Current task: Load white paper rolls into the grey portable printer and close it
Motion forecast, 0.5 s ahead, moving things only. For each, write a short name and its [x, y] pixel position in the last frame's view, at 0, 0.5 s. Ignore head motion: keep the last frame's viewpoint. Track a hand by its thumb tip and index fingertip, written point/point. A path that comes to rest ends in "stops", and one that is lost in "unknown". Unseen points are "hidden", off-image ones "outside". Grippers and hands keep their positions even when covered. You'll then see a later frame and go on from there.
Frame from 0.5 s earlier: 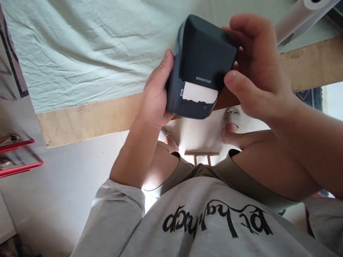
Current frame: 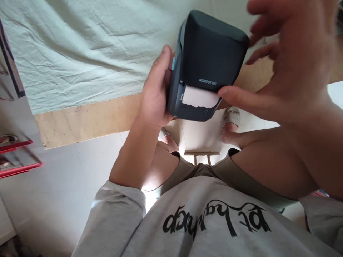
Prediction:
left hand: [174, 51]/[206, 57] [191, 57]/[211, 57]

